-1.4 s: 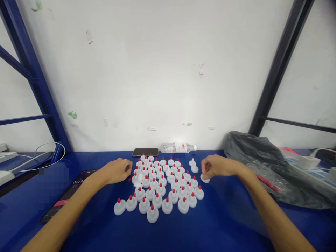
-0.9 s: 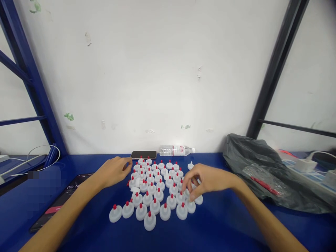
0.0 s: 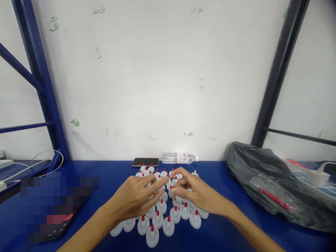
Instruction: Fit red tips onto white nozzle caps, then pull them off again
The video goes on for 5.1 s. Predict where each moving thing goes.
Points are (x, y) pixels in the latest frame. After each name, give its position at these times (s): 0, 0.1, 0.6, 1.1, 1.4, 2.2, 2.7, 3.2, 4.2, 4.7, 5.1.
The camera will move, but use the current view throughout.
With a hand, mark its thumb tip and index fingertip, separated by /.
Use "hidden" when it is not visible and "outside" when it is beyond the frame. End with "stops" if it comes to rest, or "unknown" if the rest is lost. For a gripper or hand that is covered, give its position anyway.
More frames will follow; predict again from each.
white nozzle cap: (178, 191) (178, 190) (174, 192) (198, 163) (194, 171) (197, 177) stops
white nozzle cap: (204, 213) (204, 213) (204, 213) (204, 213) (204, 213) (204, 213) (205, 212) (185, 184) (176, 198) (173, 195) (171, 189)
small red tip: (204, 204) (204, 204) (204, 204) (204, 204) (204, 204) (204, 204) (205, 203) (191, 201) (163, 195) (162, 194) hidden
left hand: (160, 190)/(168, 179) (163, 194)/(170, 185) (160, 192)/(160, 199) (130, 166)/(123, 175) (126, 185)/(123, 188) (127, 185)/(125, 188) (129, 177)/(127, 182) (140, 172)/(139, 175) (162, 199)/(162, 195) (164, 197)/(164, 194) (158, 188)/(154, 196)
right hand: (172, 191)/(169, 181) (169, 200)/(167, 182) (164, 206)/(161, 186) (194, 164)/(192, 163) (191, 170)/(192, 171) (193, 171)/(193, 173) (209, 211)/(204, 206) (187, 175)/(187, 176) (164, 215)/(164, 185) (167, 213)/(165, 186) (168, 197)/(165, 183)

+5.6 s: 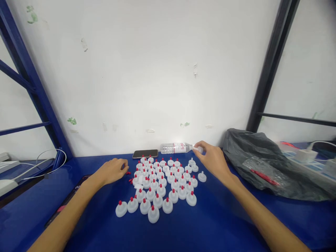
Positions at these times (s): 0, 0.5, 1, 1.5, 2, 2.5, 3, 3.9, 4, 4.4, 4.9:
white nozzle cap: (198, 149) (205, 161) (206, 167) stops
white nozzle cap: (191, 200) (191, 200) (191, 200) (191, 199) (190, 182) (183, 170) (176, 179) (202, 145) (201, 146) (199, 154) (200, 159)
small red tip: (192, 193) (192, 193) (192, 193) (192, 193) (190, 170) (176, 170) hidden hidden hidden hidden hidden
left hand: (127, 166)/(124, 172) (128, 173)/(127, 176) (127, 175)/(127, 177) (129, 173)/(128, 177) (130, 164)/(128, 171) (149, 168)/(148, 168) (158, 184)/(162, 187) (128, 160)/(123, 166) (129, 164)/(123, 171) (132, 168)/(126, 176) (130, 172)/(126, 178)
right hand: (195, 149)/(195, 148) (203, 158)/(205, 158) (197, 157)/(199, 157) (198, 200)/(189, 193) (188, 175)/(188, 176) (174, 173)/(176, 164) (164, 190)/(162, 172) (199, 146)/(199, 143) (199, 147)/(198, 145) (197, 152)/(197, 154) (201, 157)/(199, 158)

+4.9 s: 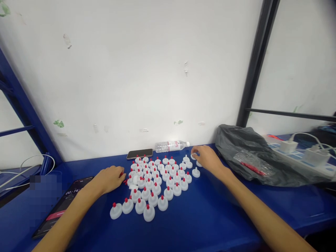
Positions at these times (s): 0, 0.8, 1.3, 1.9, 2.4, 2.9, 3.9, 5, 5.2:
white nozzle cap: (116, 211) (116, 211) (116, 211) (126, 173) (169, 161) (168, 168) (191, 147) (198, 154) (198, 155)
small red tip: (114, 204) (114, 204) (114, 204) (143, 181) (163, 164) hidden hidden hidden hidden
left hand: (124, 173)/(121, 179) (122, 176)/(122, 180) (111, 211)/(117, 202) (128, 170)/(125, 175) (169, 164)/(168, 164) (162, 170)/(159, 175) unknown
right hand: (195, 153)/(193, 155) (194, 153)/(192, 149) (196, 154)/(190, 151) (190, 145)/(187, 142) (168, 171)/(164, 158) (166, 174)/(163, 164) (190, 148)/(190, 145) (202, 151)/(200, 151) (201, 151)/(200, 152)

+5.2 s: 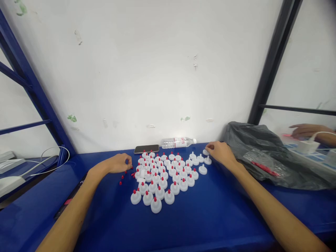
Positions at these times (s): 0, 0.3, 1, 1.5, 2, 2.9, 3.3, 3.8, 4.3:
white nozzle cap: (136, 198) (136, 198) (136, 198) (135, 198) (131, 189) (174, 191) (175, 206) (221, 158) (213, 172)
left hand: (133, 168)/(131, 167) (131, 167)/(129, 165) (132, 170)/(129, 168) (138, 198)/(139, 191) (132, 186)/(130, 191) (166, 197)/(170, 197) (168, 209)/(169, 222) (125, 172)/(119, 187) (126, 178)/(127, 183)
right hand: (208, 148)/(207, 149) (207, 148)/(206, 151) (205, 148)/(206, 150) (206, 144)/(206, 146) (202, 160)/(199, 156) (172, 198)/(165, 188) (169, 215)/(165, 197) (219, 163)/(214, 149) (208, 173)/(203, 170)

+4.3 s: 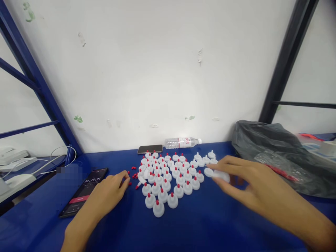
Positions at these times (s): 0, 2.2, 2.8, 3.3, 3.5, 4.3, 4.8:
white nozzle cap: (220, 176) (218, 189) stops
white nozzle cap: (142, 181) (179, 208) (189, 178) (235, 161) (236, 181) (232, 182) (222, 176)
right hand: (215, 177)/(209, 173) (181, 226)/(171, 201) (197, 182)/(189, 175) (227, 161)/(229, 160) (228, 176)/(232, 180) (231, 174)/(234, 176) (225, 175)/(225, 177)

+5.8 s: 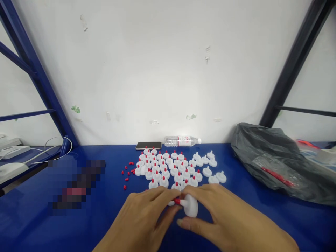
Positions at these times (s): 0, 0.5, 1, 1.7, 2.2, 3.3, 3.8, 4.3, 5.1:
white nozzle cap: (190, 206) (191, 212) (192, 210) (216, 171) (215, 190) hidden hidden (209, 190) (209, 190)
white nozzle cap: (148, 197) (148, 197) (148, 197) (148, 197) (148, 197) (181, 201) (196, 178) (228, 180) (223, 189)
small red tip: (146, 191) (146, 191) (146, 191) (146, 191) (147, 191) (170, 197) (146, 197) (130, 197) hidden
left hand: (176, 208)/(185, 200) (176, 218)/(183, 217) unknown
right hand: (181, 225)/(181, 210) (183, 227)/(189, 225) (192, 214)/(189, 203) (211, 173)/(205, 168) (206, 184)/(204, 185) (174, 209)/(163, 183) (206, 182)/(194, 177) (221, 182)/(218, 183) (222, 187)/(216, 179)

